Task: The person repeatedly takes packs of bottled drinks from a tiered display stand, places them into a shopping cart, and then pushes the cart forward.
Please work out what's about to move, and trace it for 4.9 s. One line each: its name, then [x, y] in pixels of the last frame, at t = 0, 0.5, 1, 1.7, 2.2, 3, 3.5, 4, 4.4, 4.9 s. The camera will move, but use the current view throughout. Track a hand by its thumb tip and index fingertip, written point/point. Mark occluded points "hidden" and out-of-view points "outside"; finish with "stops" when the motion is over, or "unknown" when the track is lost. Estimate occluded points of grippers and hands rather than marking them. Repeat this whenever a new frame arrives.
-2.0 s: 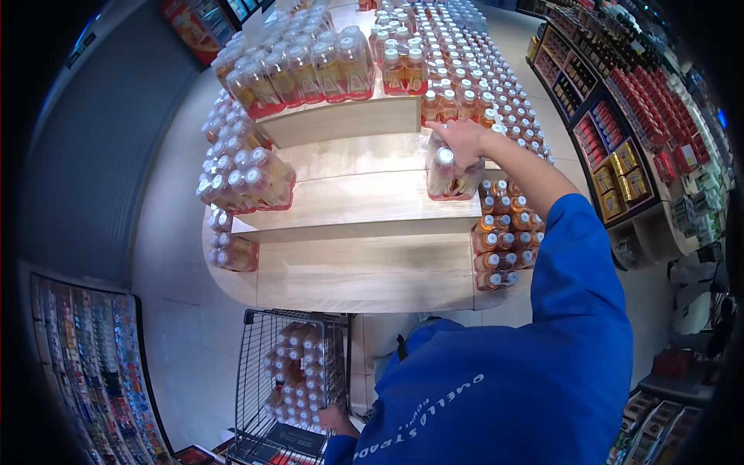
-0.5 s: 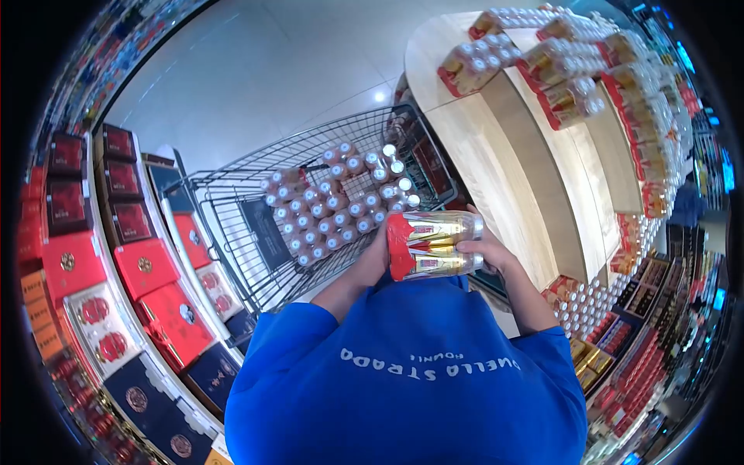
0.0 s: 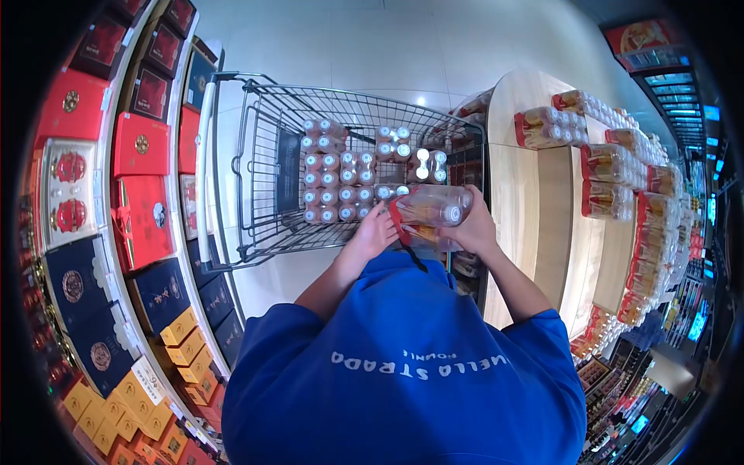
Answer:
shrink-wrapped pack of bottled tea: [430, 216] [448, 205] [443, 201] [368, 174] [304, 213] [309, 209] [309, 209] hidden hidden hidden
left hand: [383, 202]/[405, 207] [328, 235]/[320, 233] [330, 234]/[320, 237] [327, 237]/[319, 235] [327, 241]/[323, 238] [387, 271]/[389, 267] [402, 290]/[391, 286] [415, 338]/[406, 335] [420, 360]/[411, 357] [416, 338]/[409, 338]
right hand: [440, 232]/[469, 186] [454, 215]/[477, 184] [448, 213]/[467, 178] [365, 192]/[358, 150] [298, 227]/[280, 199] [437, 260]/[449, 250] [419, 317]/[421, 316] [412, 364]/[407, 363] [388, 376]/[382, 372] [392, 365]/[381, 364]

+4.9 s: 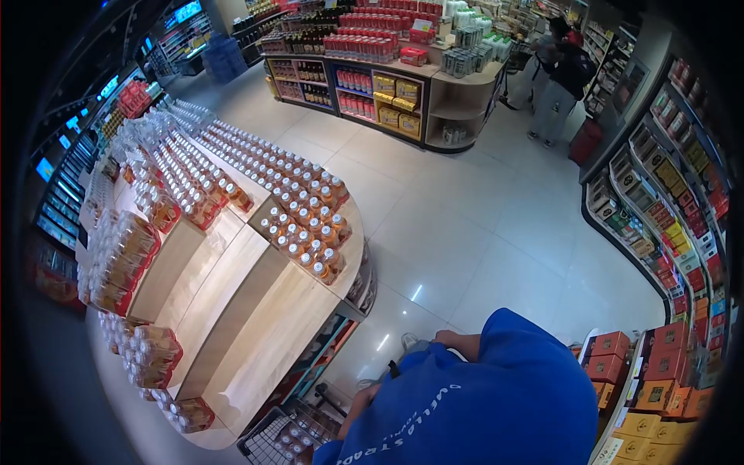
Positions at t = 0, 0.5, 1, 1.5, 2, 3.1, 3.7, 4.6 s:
shrink-wrapped pack of bottled tea: [157, 348] [157, 348] [157, 348] [157, 348] [157, 348] [157, 347] [161, 340] [189, 311]
left hand: [379, 388]/[386, 387] [357, 413]/[363, 412] [343, 426]/[353, 428] [357, 403]/[368, 405] [364, 377]/[350, 383] [150, 338]/[136, 364] [156, 335]/[138, 356] [202, 328]/[181, 330]
right hand: [429, 343]/[438, 344] [402, 362]/[411, 359] [368, 372]/[373, 363] [369, 366]/[373, 357] [403, 333]/[409, 328] [356, 336]/[366, 333] [331, 338]/[338, 330] [174, 326]/[152, 293]

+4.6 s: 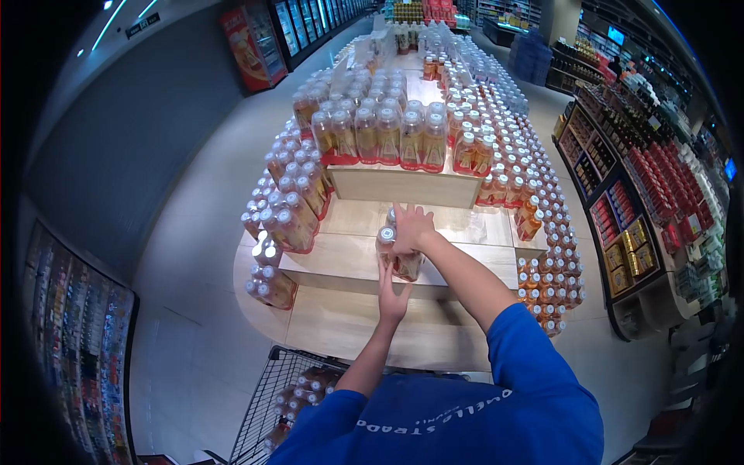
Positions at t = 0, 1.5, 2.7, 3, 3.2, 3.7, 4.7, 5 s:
shrink-wrapped pack of bottled tea: [401, 246] [466, 391] outside outside outside outside outside outside
wire shopping cart: [293, 401] [293, 401] [293, 401] [293, 401] [293, 401] [293, 401] [317, 433] [311, 432]
left hand: [409, 285]/[388, 262] [435, 368]/[452, 372] [308, 461]/[313, 454] outside outside outside outside outside
right hand: [391, 256]/[400, 202] [491, 379]/[492, 365] outside/[309, 449] outside outside outside [341, 439]/[339, 419] [337, 438]/[336, 416]

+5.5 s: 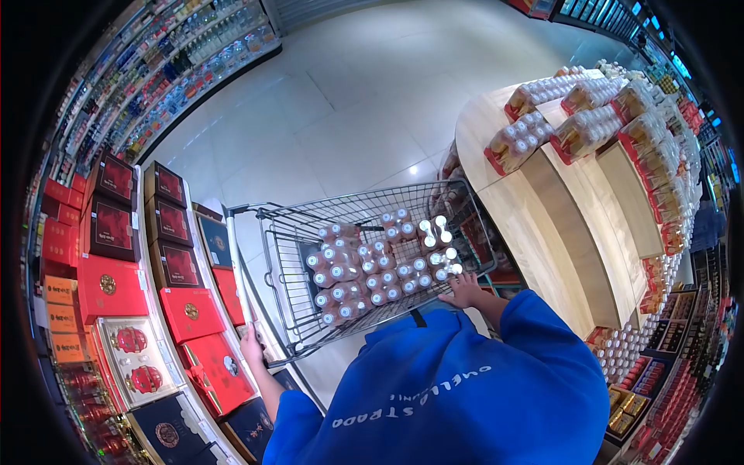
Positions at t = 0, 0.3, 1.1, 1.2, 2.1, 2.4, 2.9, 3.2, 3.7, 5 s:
wire shopping cart: [366, 265] [363, 254] [346, 224] [343, 217] [337, 169] [340, 158] [349, 136] [359, 119] [392, 100] [469, 83]
left hand: [249, 322]/[258, 337] [240, 305]/[250, 325] [232, 266]/[236, 290] [230, 259]/[238, 286] [233, 190]/[259, 205] [244, 167]/[263, 180] [269, 133]/[284, 147] [290, 109]/[303, 117] [335, 74]/[342, 82] [451, 44]/[455, 49]
right hand: [439, 298]/[450, 279] [431, 288]/[444, 270] [416, 229]/[427, 217] [412, 213]/[422, 203] [397, 132]/[403, 133] [399, 123]/[404, 120] [398, 103]/[409, 101] [398, 91]/[409, 90] [432, 72]/[442, 69] [469, 70]/[476, 77]

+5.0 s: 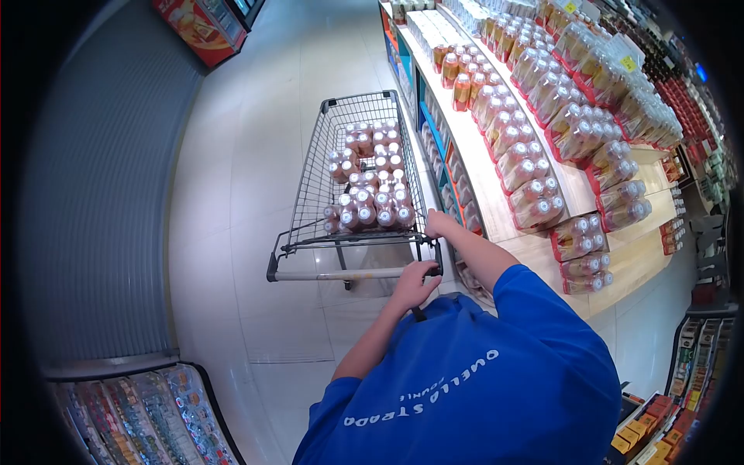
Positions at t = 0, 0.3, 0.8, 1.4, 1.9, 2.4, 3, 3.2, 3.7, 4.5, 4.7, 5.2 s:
wire shopping cart: [358, 184] [360, 163] [364, 139] [375, 118] [375, 103] [373, 92] [372, 96] [375, 99] stops
left hand: [439, 277]/[435, 266] [384, 250]/[381, 242] [358, 187]/[346, 199] [371, 152]/[364, 165] [379, 123]/[373, 135] [385, 89]/[376, 100] [382, 95]/[374, 103] [381, 99]/[374, 106] [381, 102]/[374, 108] [376, 173]/[372, 183] [359, 175]/[353, 182] [379, 160]/[385, 164]
right hand: [430, 229]/[433, 218] [436, 215]/[446, 203] [435, 177]/[439, 181] [443, 136]/[450, 140] [447, 104]/[458, 112] [446, 91]/[456, 102] [448, 106]/[443, 116] [442, 150]/[443, 158] [480, 216]/[506, 215] [465, 220]/[496, 223] unknown

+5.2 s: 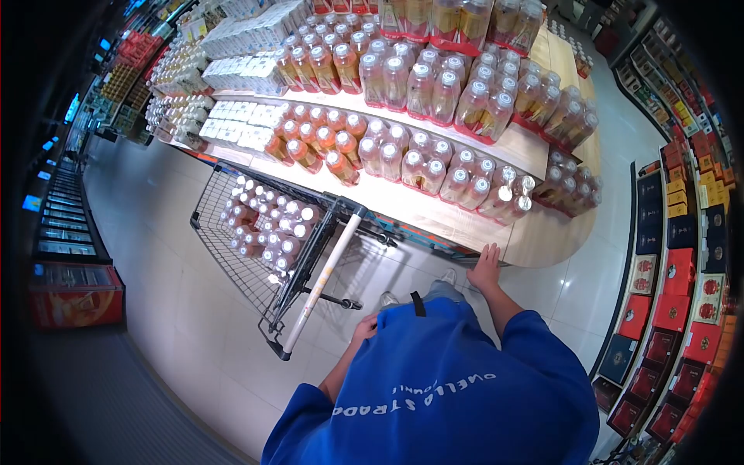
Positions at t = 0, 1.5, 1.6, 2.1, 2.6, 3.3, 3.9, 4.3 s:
left hand: [383, 323]/[385, 314] [384, 329]/[380, 333] [385, 332]/[381, 335] [383, 338]/[379, 340] [378, 342]/[375, 343] [364, 345]/[361, 345] [358, 341]/[355, 340] [358, 331]/[354, 330]
right hand: [469, 271]/[489, 245] [465, 270]/[488, 245] [467, 272]/[489, 245] [468, 273]/[489, 244] [465, 271]/[488, 245] [458, 277]/[479, 255] [450, 291]/[470, 271] [452, 268]/[460, 252]

